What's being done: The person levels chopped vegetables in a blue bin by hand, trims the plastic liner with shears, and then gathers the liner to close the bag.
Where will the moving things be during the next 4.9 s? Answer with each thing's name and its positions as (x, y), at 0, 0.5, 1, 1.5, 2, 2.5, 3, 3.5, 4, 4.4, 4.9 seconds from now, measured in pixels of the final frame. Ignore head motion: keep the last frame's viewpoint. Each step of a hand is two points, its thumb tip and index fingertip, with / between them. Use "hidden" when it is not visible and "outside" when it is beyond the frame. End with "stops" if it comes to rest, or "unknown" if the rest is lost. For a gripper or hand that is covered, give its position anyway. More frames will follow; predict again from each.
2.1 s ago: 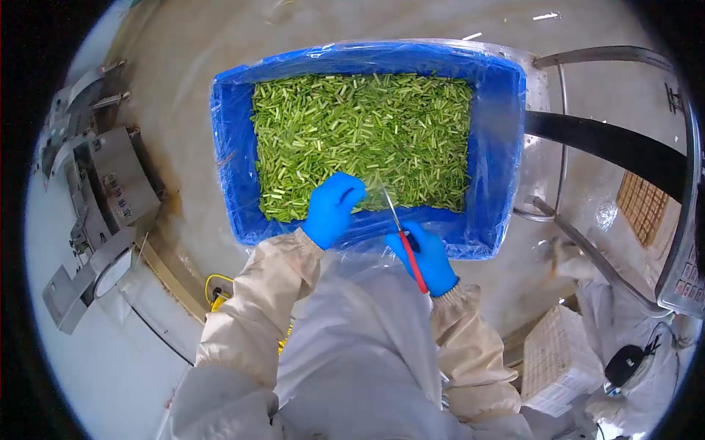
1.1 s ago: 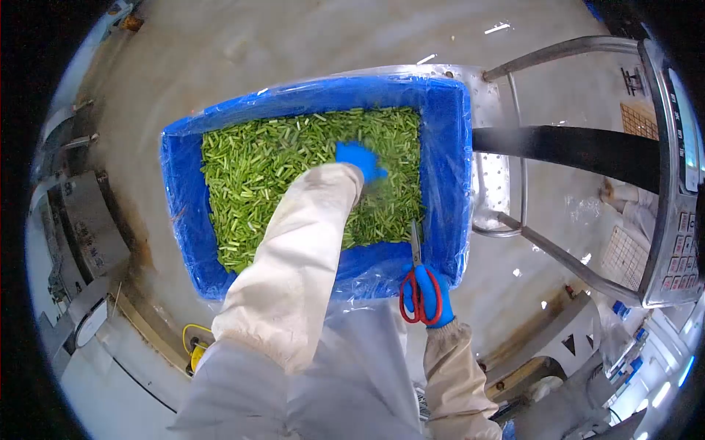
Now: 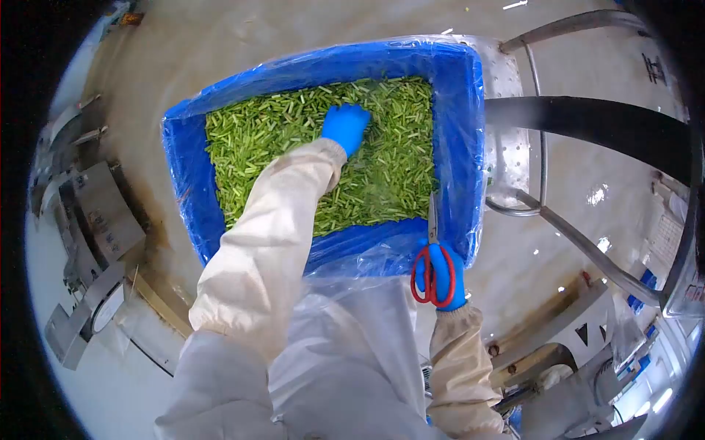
red-handled scissors: (433, 253) (432, 252) (384, 249) (425, 275) (437, 286) (437, 279) (431, 265) (437, 264) stops
pile of chopped green vegetables: (324, 154) (322, 155) (322, 155) (322, 155) (319, 158) (322, 156) (303, 162) (310, 161) (304, 159) (309, 160) (314, 159)
left hand: (355, 126)/(363, 121) (366, 115)/(369, 110) (348, 198)/(353, 166) (291, 209)/(299, 177) (327, 209)/(330, 205) (363, 164)/(363, 161) (160, 206)/(152, 195) (239, 151)/(254, 159) (286, 210)/(273, 190) (303, 167)/(312, 167) (312, 181)/(312, 175)
right hand: (431, 247)/(423, 247) (429, 249)/(421, 249) (365, 252)/(380, 237) (413, 277)/(412, 271) (424, 289)/(428, 280) (424, 284)/(427, 277) (419, 268)/(422, 262) (430, 265)/(429, 265) (430, 262)/(426, 263) stops

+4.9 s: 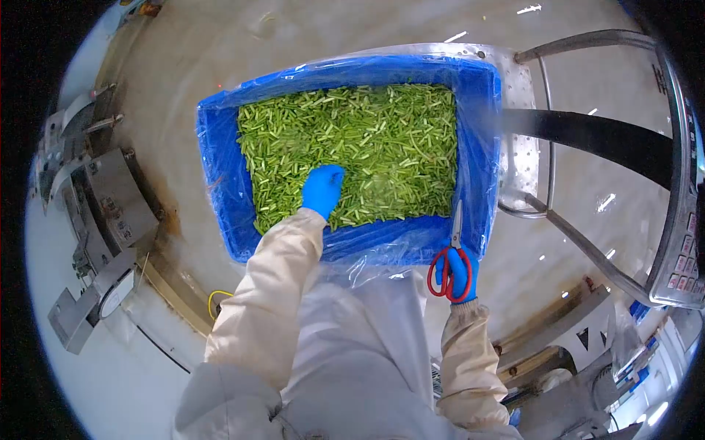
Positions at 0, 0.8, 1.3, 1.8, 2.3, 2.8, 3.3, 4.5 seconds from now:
red-handled scissors: (454, 253) (425, 235) (414, 243) (417, 249) (454, 248) (452, 248) (434, 235) (435, 245)
long green vegetable stalk: hidden (406, 172) (385, 187) hidden hidden hidden hidden hidden
left hand: (342, 176)/(342, 170) (390, 183)/(394, 182) (372, 192)/(376, 192) (348, 200)/(349, 196) (359, 140)/(362, 133) (372, 165)/(371, 159) (383, 154)/(381, 151) (286, 177)/(282, 169)
right hand: (449, 252)/(444, 250) (410, 237)/(416, 231) (402, 243)/(408, 234) (401, 255)/(406, 252) (449, 249)/(448, 256) (449, 246)/(448, 253) (422, 240)/(429, 230) (425, 246)/(428, 245)

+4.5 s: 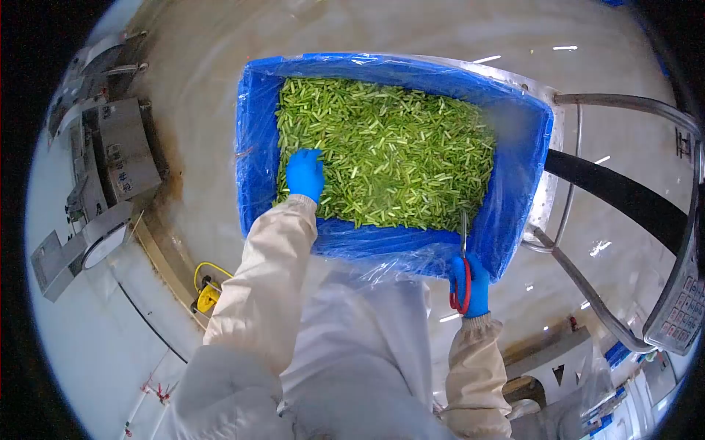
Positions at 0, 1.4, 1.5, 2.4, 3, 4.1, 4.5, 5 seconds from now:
red-handled scissors: (463, 262) (451, 276) (457, 279) (472, 285) (436, 268) (470, 271) stops
pile of chopped green vegetables: (382, 153) (384, 156) (385, 157) (389, 157) (399, 161) (384, 155) stops
left hand: (320, 163)/(319, 154) (355, 185)/(357, 179) (373, 197)/(374, 194) (453, 230)/(454, 226) (426, 205)/(426, 204) (376, 172)/(378, 174) (313, 126)/(302, 115) (388, 210)/(388, 199)
right hand: (454, 262)/(455, 261) (444, 274)/(443, 277) (449, 277)/(448, 280) (467, 283)/(462, 283) (423, 271)/(429, 265) (464, 267)/(464, 268) stops

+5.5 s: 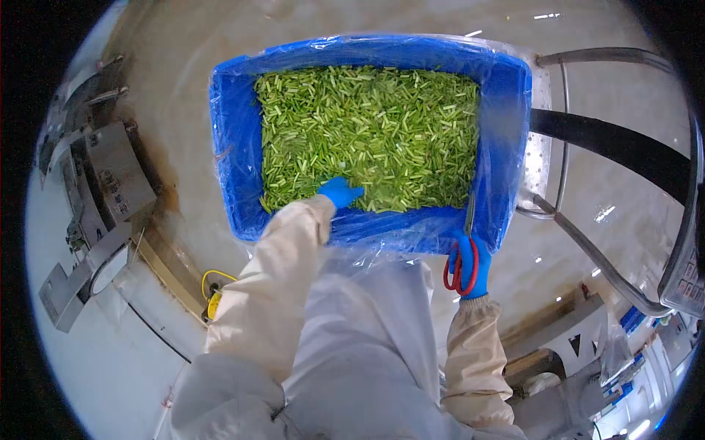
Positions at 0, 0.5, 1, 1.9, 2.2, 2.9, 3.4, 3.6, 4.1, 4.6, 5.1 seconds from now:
red-handled scissors: (466, 243) (466, 241) (467, 242) (532, 252) (519, 227) (562, 199) (595, 196) (512, 222) (569, 269) (588, 282) (430, 249)
clear plastic liner bag: (369, 143) (369, 143) (369, 143) (369, 143) (369, 143) (357, 145) (341, 143) (346, 143) (341, 144) (325, 171) (341, 153)
left hand: (357, 186)/(347, 184) (342, 131)/(344, 123) (361, 137)/(360, 129) (236, 203)/(230, 185) (208, 190)/(216, 189) (193, 187)/(197, 187) (164, 188)/(164, 191) (166, 143)/(170, 140) (158, 150)/(160, 148) (144, 220)/(147, 220) (282, 214)/(289, 206)
right hand: (461, 239)/(460, 244) (462, 239)/(459, 248) (462, 239)/(458, 243) (519, 245)/(531, 234) (509, 198)/(499, 193) (543, 199)/(551, 181) (573, 199)/(590, 177) (506, 221)/(515, 187) (568, 258)/(586, 238) (591, 271)/(602, 260) (417, 256)/(430, 189)

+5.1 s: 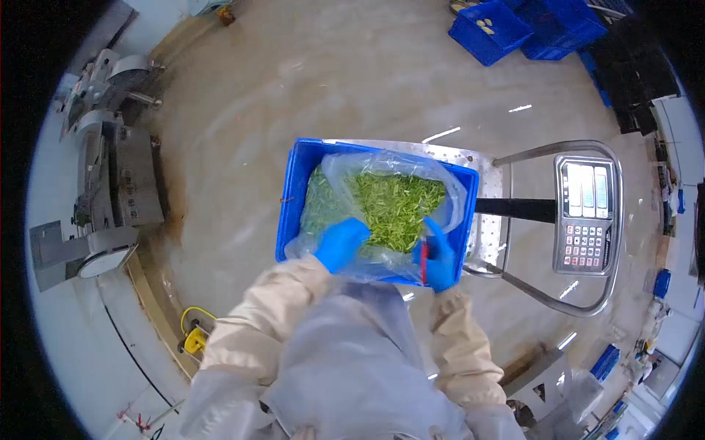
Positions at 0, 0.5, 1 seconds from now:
red-handled scissors: (424, 249) (394, 244) (477, 275)
clear plastic liner bag: (374, 214) (382, 211) (396, 214)
left hand: (357, 232)/(360, 229) (374, 241)/(378, 226) (368, 229)/(371, 227)
right hand: (419, 252)/(425, 225) (382, 252)/(383, 241) (469, 272)/(479, 273)

